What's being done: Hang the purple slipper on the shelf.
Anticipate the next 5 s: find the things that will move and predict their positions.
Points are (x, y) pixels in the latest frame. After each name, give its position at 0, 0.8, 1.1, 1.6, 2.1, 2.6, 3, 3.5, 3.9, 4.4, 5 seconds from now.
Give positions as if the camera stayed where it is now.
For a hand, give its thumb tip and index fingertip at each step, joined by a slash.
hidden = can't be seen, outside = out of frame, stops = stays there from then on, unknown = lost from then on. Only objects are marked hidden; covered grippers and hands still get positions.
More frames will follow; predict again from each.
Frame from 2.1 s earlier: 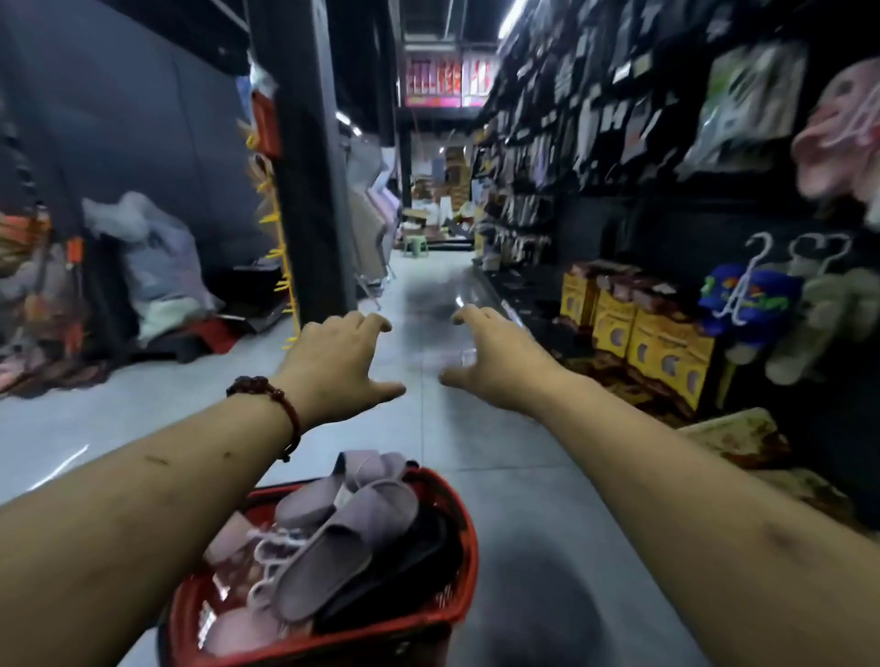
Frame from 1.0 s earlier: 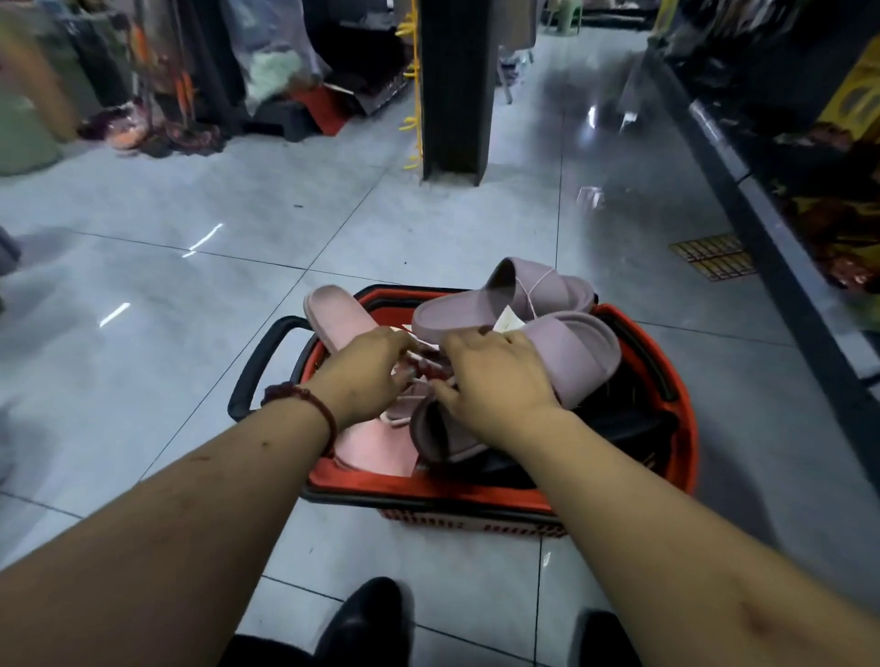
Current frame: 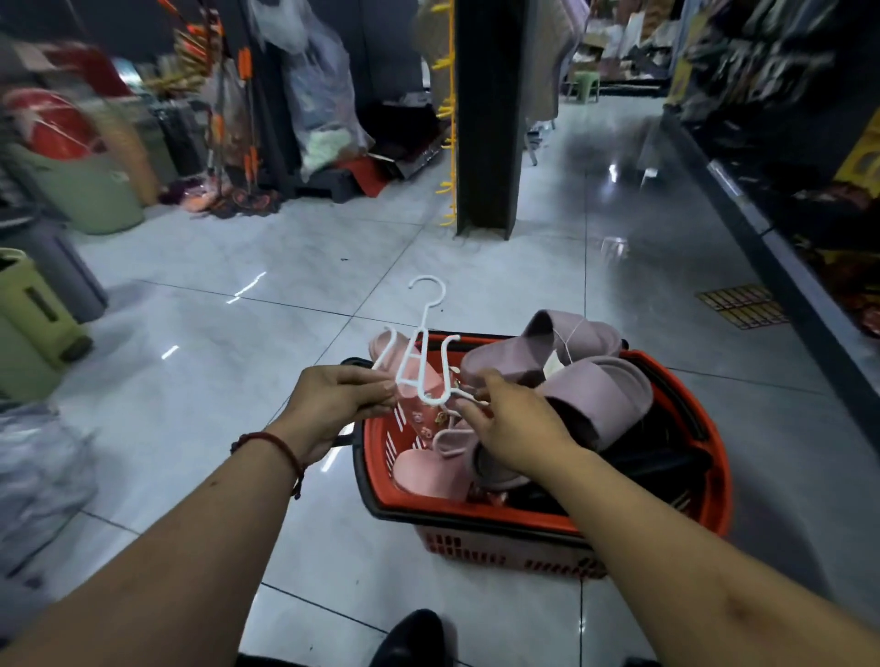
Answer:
purple slipper: (577, 410) (542, 432) (550, 430) (491, 410) (458, 407) (440, 405) (428, 368) (431, 379) (432, 376) (431, 367) (421, 367)
purple slipper: (543, 347) (543, 347) (543, 347) (543, 347) (543, 347) (543, 347) (553, 340) (535, 349) (557, 317) (518, 364) (506, 369)
white plastic slipper hanger: (417, 355) (618, 367) (618, 386) (533, 391) (496, 358) (486, 352) (465, 337) (470, 347) (476, 345) (466, 321) (466, 330)
left hand: (391, 392)/(388, 388) (546, 414)/(536, 377) (546, 397)/(557, 356) (466, 399)/(467, 336) (476, 425)/(457, 329) (494, 398)/(464, 334) (466, 380)/(443, 326) (471, 388)/(454, 334) (472, 395)/(457, 333) (472, 376)/(445, 321) (464, 383)/(441, 326)
right hand: (456, 399)/(473, 378) (618, 359)/(615, 377) (618, 390)/(624, 403) (534, 399)/(545, 407) (497, 357)/(499, 366) (487, 352)/(479, 361) (553, 348)/(579, 344) (542, 352)/(591, 328) (569, 340)/(608, 278) (561, 369)/(550, 293) (532, 360)/(522, 315)

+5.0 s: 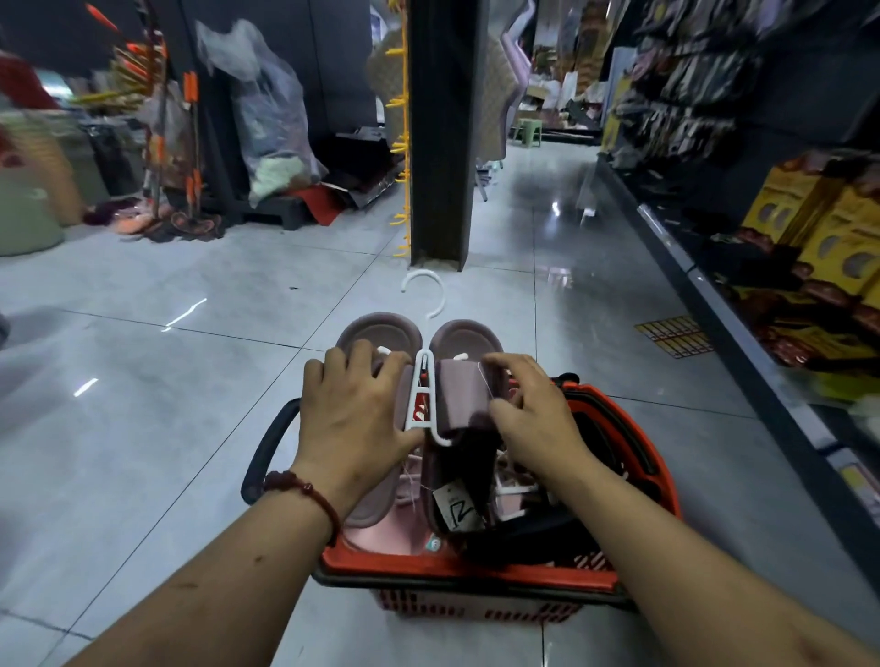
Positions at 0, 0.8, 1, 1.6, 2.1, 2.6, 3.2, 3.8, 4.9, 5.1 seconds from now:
purple slipper: (375, 417) (405, 371) (448, 349) outside hidden hidden hidden hidden hidden hidden
purple slipper: (465, 413) (545, 384) (624, 356) outside hidden hidden hidden hidden hidden hidden
white plastic slipper hanger: (424, 371) (503, 305) (605, 249) hidden hidden hidden hidden hidden hidden hidden
left hand: (421, 430)/(397, 369) (486, 396)/(447, 290) (576, 370)/(492, 209) outside unknown
right hand: (492, 403)/(480, 357) (538, 321)/(549, 317) (628, 268)/(629, 276) outside unknown

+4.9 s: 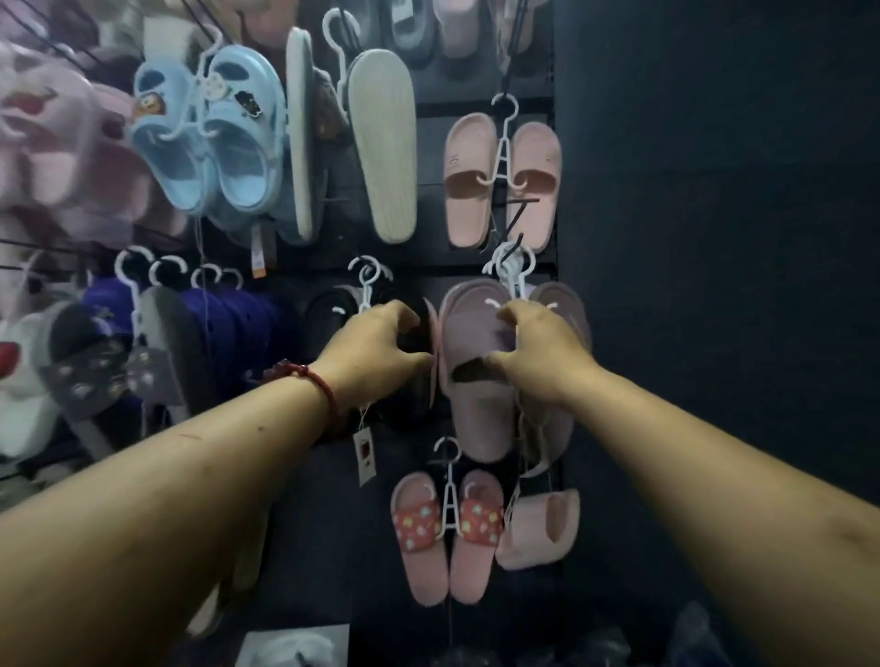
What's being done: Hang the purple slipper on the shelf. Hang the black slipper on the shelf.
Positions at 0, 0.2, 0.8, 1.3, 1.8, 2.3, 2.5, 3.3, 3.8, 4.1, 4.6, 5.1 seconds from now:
left hand: (432, 358)/(417, 324) (346, 403)/(327, 361) outside unknown
right hand: (483, 357)/(498, 317) (393, 385)/(412, 337) outside unknown

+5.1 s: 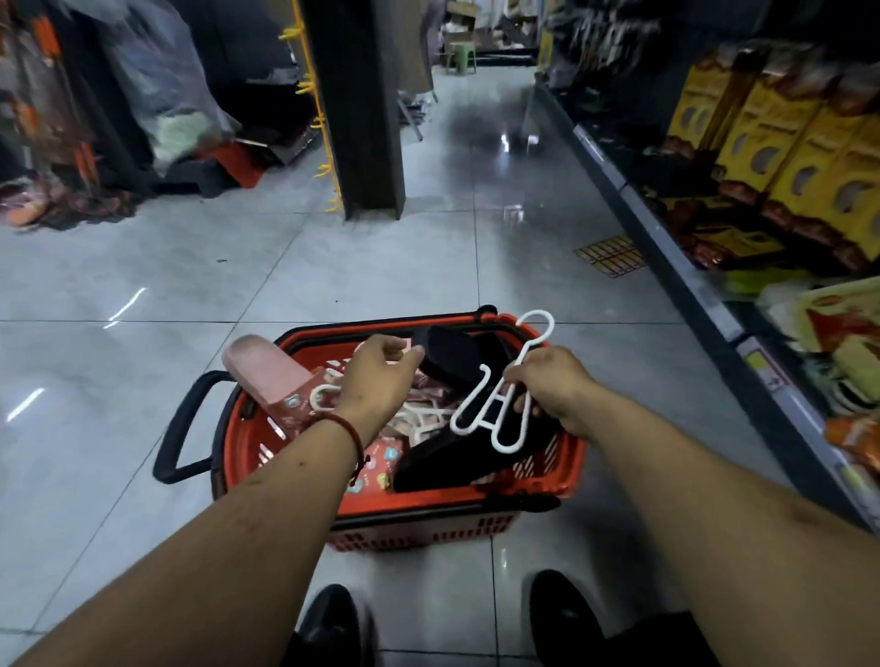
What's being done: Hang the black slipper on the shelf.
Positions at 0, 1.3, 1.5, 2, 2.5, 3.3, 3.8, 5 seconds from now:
black slipper: (461, 360) (367, 417) (372, 417) (378, 435) (370, 449) (362, 448) (351, 415) (342, 400)
black slipper: (467, 454) (467, 454) (467, 454) (467, 454) (467, 454) (467, 454) (467, 454) (487, 418)
white plastic slipper hanger: (503, 389) (418, 381) (422, 383) (429, 393) (418, 397) (421, 385) (419, 355) (388, 344)
left hand: (421, 344)/(407, 347) (375, 451)/(348, 378) (401, 432)/(386, 354) (419, 431)/(397, 359) (377, 464)/(387, 363) (396, 458)/(381, 373) (406, 428)/(370, 352) (400, 403)/(359, 343)
right hand: (510, 375)/(510, 383) (412, 353)/(406, 358) (422, 350)/(417, 363) (427, 372)/(423, 380) (421, 370)/(418, 381) (405, 353)/(409, 366) (404, 328)/(401, 334) (513, 351)/(529, 360)

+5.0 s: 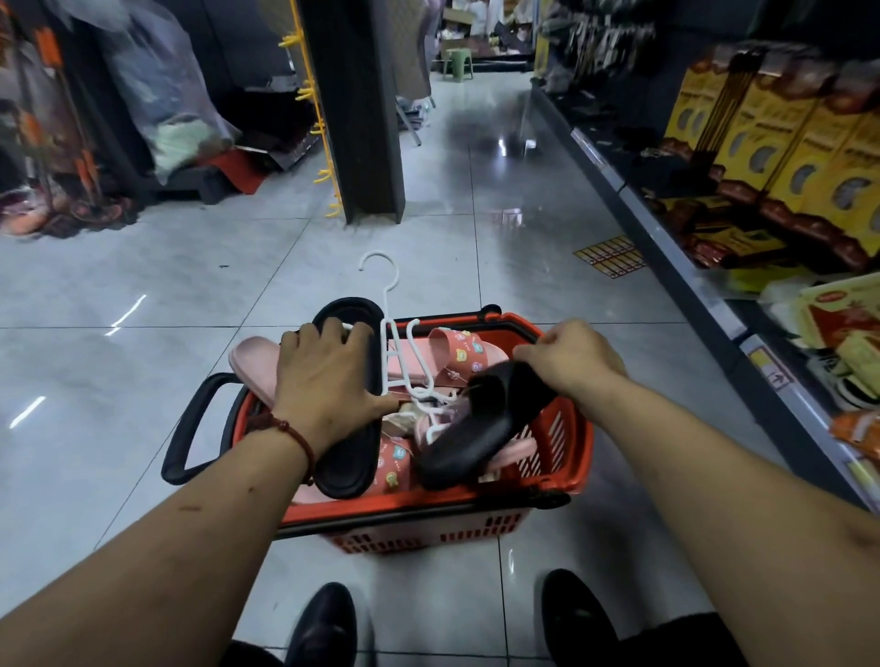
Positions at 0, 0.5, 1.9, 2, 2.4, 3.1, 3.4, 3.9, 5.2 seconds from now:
black slipper: (348, 399) (367, 397) (341, 333) (340, 330) (344, 326) outside hidden hidden hidden
black slipper: (492, 415) (481, 347) (417, 350) (416, 345) (448, 315) hidden hidden hidden hidden
white plastic slipper hanger: (392, 344) (415, 345) (378, 300) (380, 297) (398, 267) hidden hidden hidden hidden
left hand: (406, 401)/(363, 342) (411, 410)/(391, 342) (378, 358)/(338, 299) (374, 363)/(327, 279) (364, 272)/(338, 271) unknown
right hand: (518, 348)/(534, 357) (519, 309)/(519, 311) (400, 319)/(410, 293) (402, 317)/(409, 297) (443, 290)/(446, 275) unknown

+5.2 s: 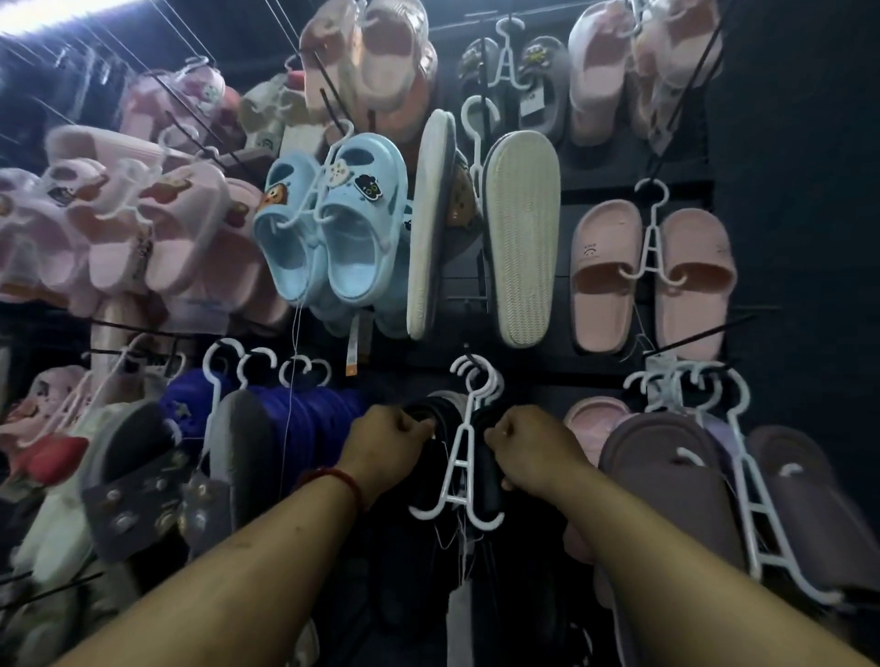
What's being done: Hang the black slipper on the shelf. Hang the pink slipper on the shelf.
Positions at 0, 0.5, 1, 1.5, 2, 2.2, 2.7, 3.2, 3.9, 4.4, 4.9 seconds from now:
left hand: (429, 420)/(413, 448) (384, 522)/(374, 466) outside unknown
right hand: (489, 430)/(499, 455) (466, 502)/(476, 454) outside unknown

